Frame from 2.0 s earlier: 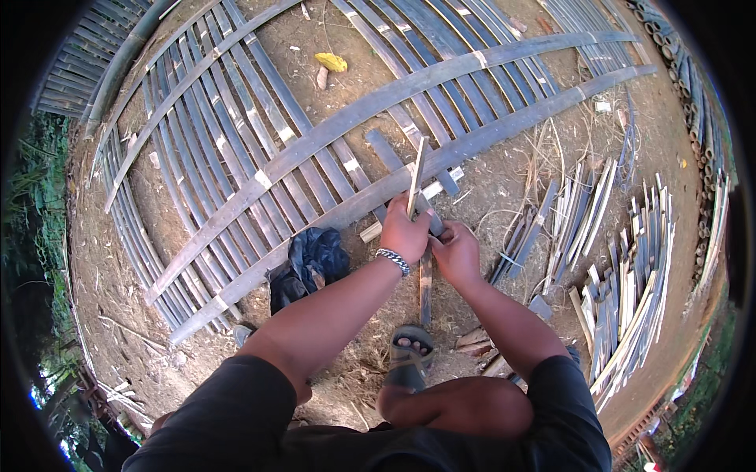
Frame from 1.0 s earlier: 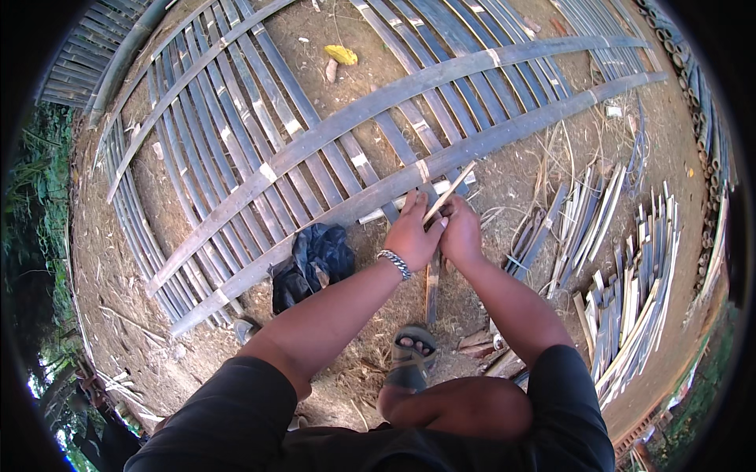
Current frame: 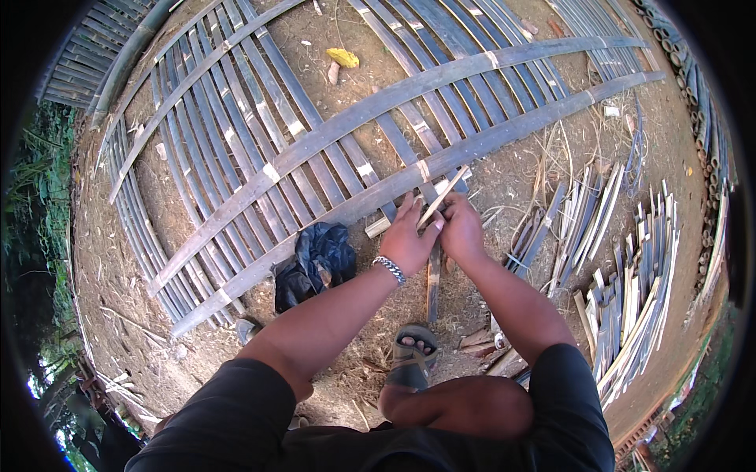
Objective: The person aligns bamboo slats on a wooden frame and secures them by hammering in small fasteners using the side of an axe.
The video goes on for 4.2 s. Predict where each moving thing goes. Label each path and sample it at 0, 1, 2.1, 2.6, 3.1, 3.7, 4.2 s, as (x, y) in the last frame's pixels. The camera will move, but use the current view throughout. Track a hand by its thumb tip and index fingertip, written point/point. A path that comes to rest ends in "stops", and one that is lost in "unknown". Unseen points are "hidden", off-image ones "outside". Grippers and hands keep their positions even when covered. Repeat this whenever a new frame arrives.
thin pale bamboo stick: (443, 196) (490, 217) stops
short bamboo slat with pale band: hidden (436, 249) (451, 247) (435, 241) (420, 214) (396, 179) (390, 168)
left hand: (438, 223)/(415, 199) (436, 252)/(444, 247) (393, 218)/(390, 189) (380, 196)/(374, 169) (379, 175)/(381, 157) (365, 149)/(355, 130) (376, 167)/(368, 143)
right hand: (435, 214)/(447, 204) (458, 298)/(466, 279) (485, 294)/(480, 284) (463, 284)/(461, 276) (446, 254)/(445, 245) (420, 237)/(430, 217) (410, 219)/(419, 201)

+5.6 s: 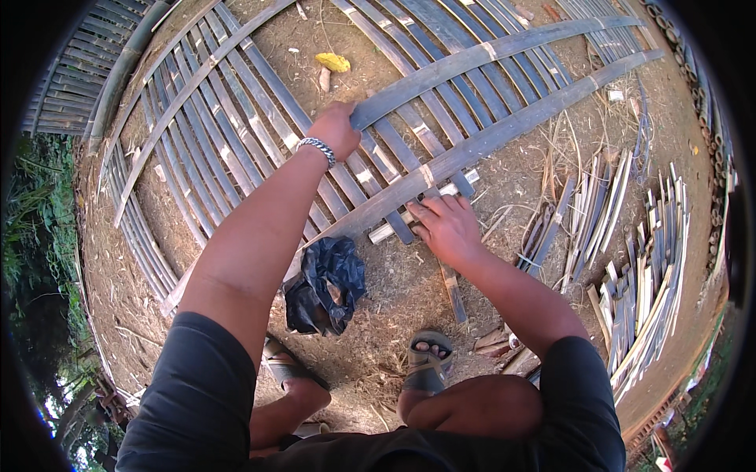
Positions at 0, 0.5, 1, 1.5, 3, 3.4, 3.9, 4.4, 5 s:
left hand: (358, 130)/(351, 100) (360, 122)/(367, 94) (364, 125)/(368, 94) (364, 125)/(367, 93) (357, 126)/(362, 89) (374, 116)/(376, 81) (389, 108)/(385, 74) (390, 108)/(386, 71) (360, 116)/(353, 89)
right hand: (423, 226)/(416, 206) (445, 224)/(441, 196) (443, 218)/(440, 193) (442, 218)/(441, 191) (451, 216)/(462, 186) (462, 200)/(470, 179) (462, 198)/(469, 180) (462, 198)/(470, 179) (424, 230)/(417, 213)

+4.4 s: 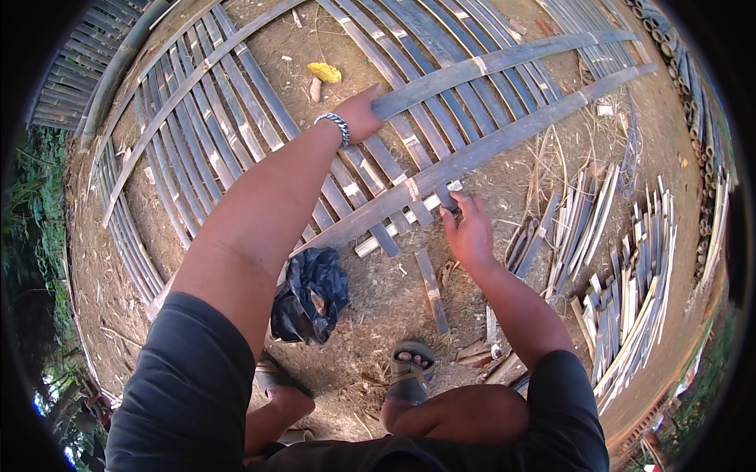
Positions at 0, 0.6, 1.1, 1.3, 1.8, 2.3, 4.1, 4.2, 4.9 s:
left hand: (378, 121)/(376, 84) (348, 128)/(342, 100) (339, 131)/(334, 100) (323, 146)/(322, 115) (325, 153)/(325, 125) (319, 151)/(325, 129) (278, 221)/(277, 197) (269, 221)/(272, 200) outside
right hand: (446, 212)/(455, 193) (408, 242)/(401, 226) (400, 251)/(393, 234) (392, 263)/(384, 243) (395, 255)/(384, 241) (395, 252)/(382, 242) (410, 361)/(407, 350) (410, 361)/(406, 350) (421, 371)/(421, 361)

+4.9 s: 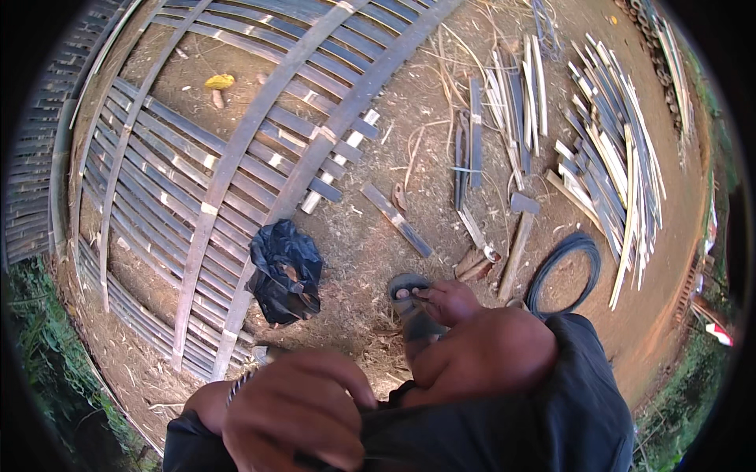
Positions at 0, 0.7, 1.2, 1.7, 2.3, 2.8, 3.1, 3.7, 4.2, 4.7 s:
axe with wooden handle: (517, 242) (520, 237) (527, 233) (526, 233) (526, 233) (547, 243) (544, 240) (519, 275) (519, 284) (405, 116)
left hand: outside (309, 326)/(306, 316) (303, 286)/(298, 272) (300, 287)/(297, 283) (278, 322)/(282, 320) (249, 224)/(242, 202) (270, 216)/(270, 199) (276, 69)/(277, 66) (274, 80)/(274, 83) (286, 89)/(284, 88)
right hand: (426, 304)/(421, 294) (522, 230)/(536, 224) (520, 228)/(537, 219) (519, 227)/(537, 218) (519, 227)/(533, 219) (547, 223)/(550, 218) (547, 219)/(552, 211) (523, 279)/(530, 250) (516, 301)/(525, 274) (420, 163)/(423, 129)

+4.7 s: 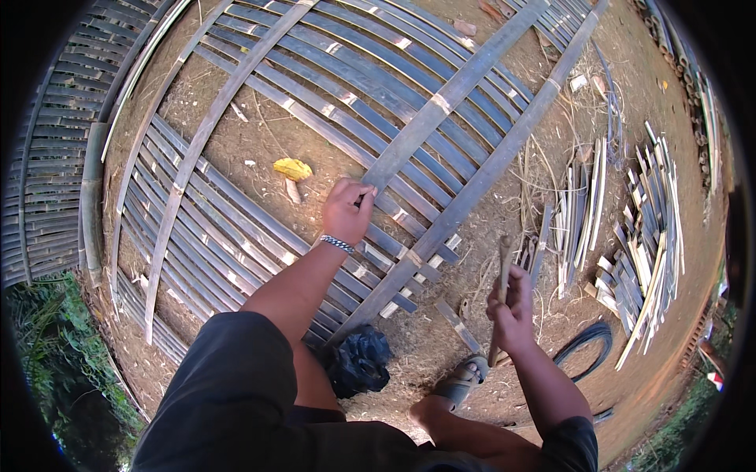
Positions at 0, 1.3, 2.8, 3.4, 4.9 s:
axe with wooden handle: (501, 295) (447, 309) (471, 354) (464, 345) (477, 361)
black plastic bag: (357, 360) (357, 360) (405, 351) (401, 341) (400, 354)
left hand: (373, 190)/(370, 189) (371, 182)/(368, 171) (385, 340)/(391, 332) (389, 334)/(390, 330) (371, 303)/(371, 291)
right hand: (494, 302)/(502, 268) (431, 303)/(440, 286) (450, 344)/(467, 327) (443, 333)/(462, 317) (452, 358)/(463, 343)

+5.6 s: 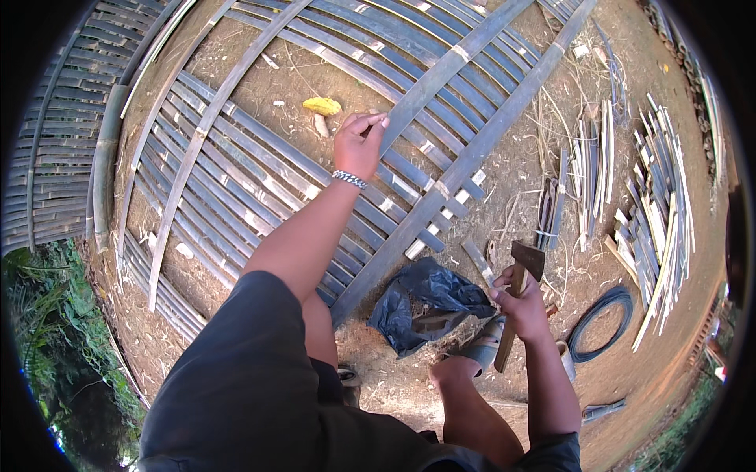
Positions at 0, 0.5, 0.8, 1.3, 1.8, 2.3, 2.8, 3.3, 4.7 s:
axe with wooden handle: (516, 297) (472, 233) (481, 198) (463, 215) (455, 189) (444, 177) (496, 206) (487, 216) (482, 212)
left hand: (384, 124)/(384, 120) (394, 126)/(395, 122) (399, 128)/(399, 125) (400, 125)/(401, 123) (402, 125)/(402, 125) (401, 125)/(400, 123) (401, 125)/(399, 122) (400, 124)/(399, 122) (396, 122)/(394, 121)
right hand: (491, 294)/(502, 277) (442, 241)/(453, 218) (460, 200)/(465, 175) (452, 229)/(460, 198) (446, 203)/(458, 175) (434, 192)/(444, 167) (475, 204)/(486, 198) (475, 208)/(480, 206) (468, 209)/(473, 207)

